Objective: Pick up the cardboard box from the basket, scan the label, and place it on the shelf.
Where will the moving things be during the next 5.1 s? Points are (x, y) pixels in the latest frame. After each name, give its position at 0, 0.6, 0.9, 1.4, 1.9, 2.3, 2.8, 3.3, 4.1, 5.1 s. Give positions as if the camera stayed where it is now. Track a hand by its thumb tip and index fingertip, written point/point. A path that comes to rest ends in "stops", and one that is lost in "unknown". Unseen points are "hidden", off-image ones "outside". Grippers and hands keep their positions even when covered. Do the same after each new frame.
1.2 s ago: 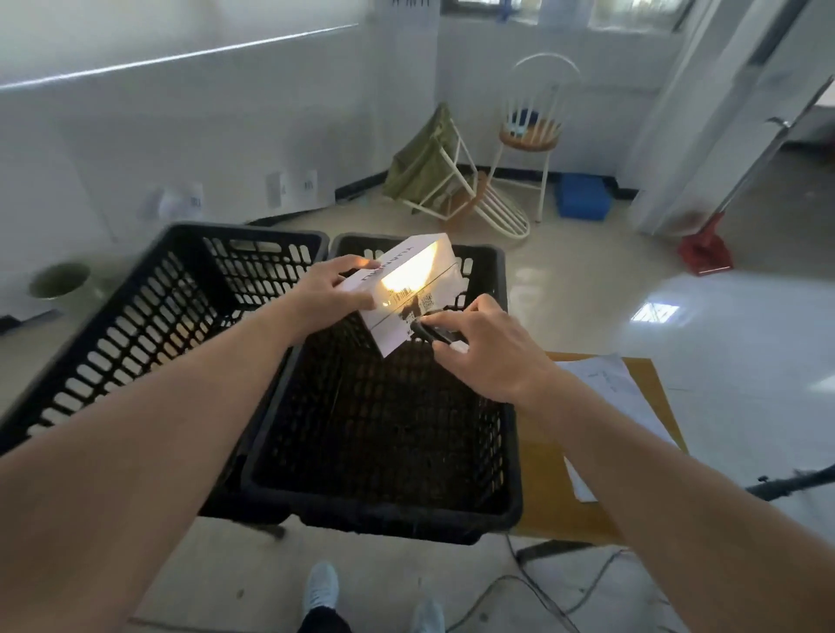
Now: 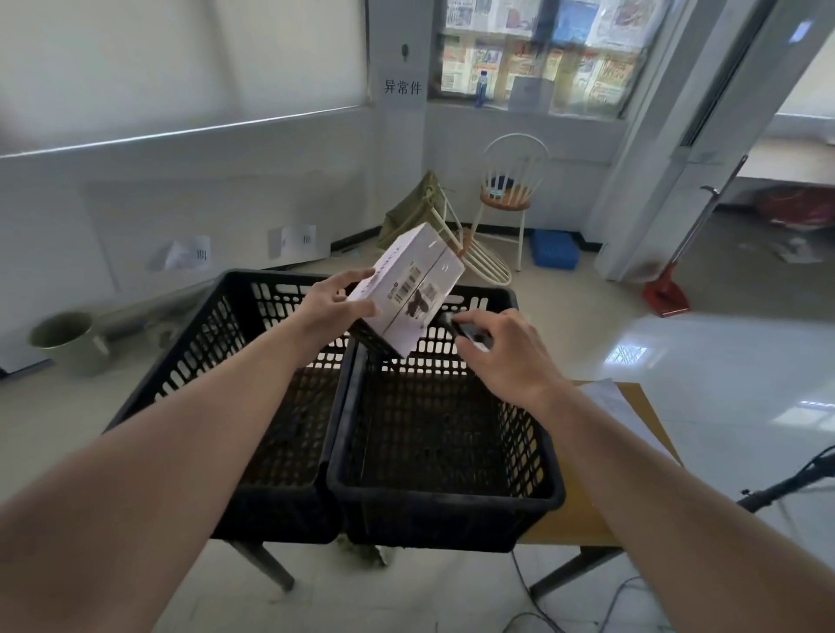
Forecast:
small white cardboard box: (408, 288) (367, 255) (298, 294) outside hidden hidden hidden hidden hidden hidden
black handheld barcode scanner: (467, 330) (429, 256) (374, 276) outside hidden hidden hidden hidden hidden hidden
left hand: (380, 310)/(383, 269) (357, 331)/(317, 248) (318, 397)/(249, 298) outside unknown
right hand: (458, 334)/(452, 310) (426, 261)/(423, 230) (366, 290)/(351, 254) outside unknown

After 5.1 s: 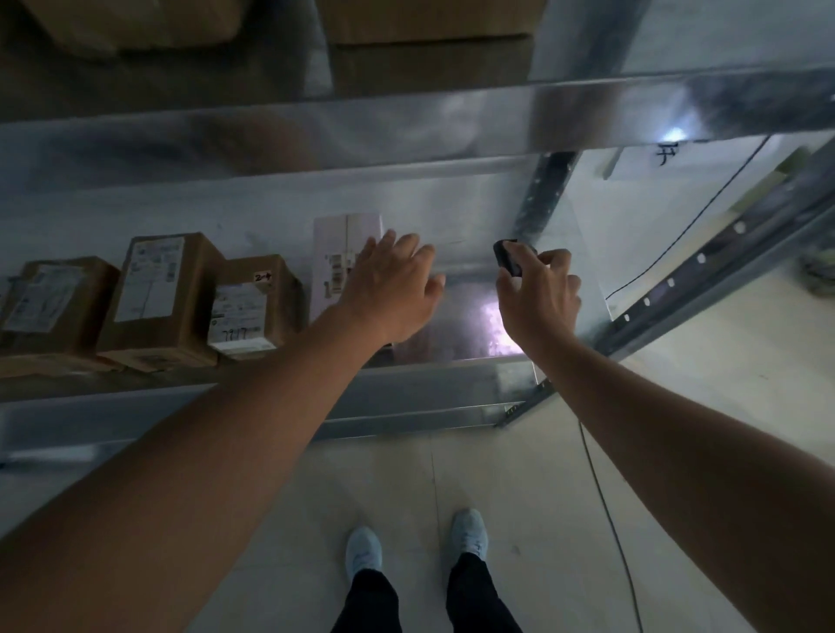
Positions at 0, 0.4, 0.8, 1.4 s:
black handheld barcode scanner: (513, 262) (543, 268) (539, 264) (538, 261)
left hand: (438, 272)/(423, 252) (479, 281)/(463, 266) (478, 285)/(462, 266) (472, 282)/(457, 269)
right hand: (507, 271)/(511, 245) (533, 276)/(540, 253) (530, 275)/(534, 255) (524, 282)/(535, 262)

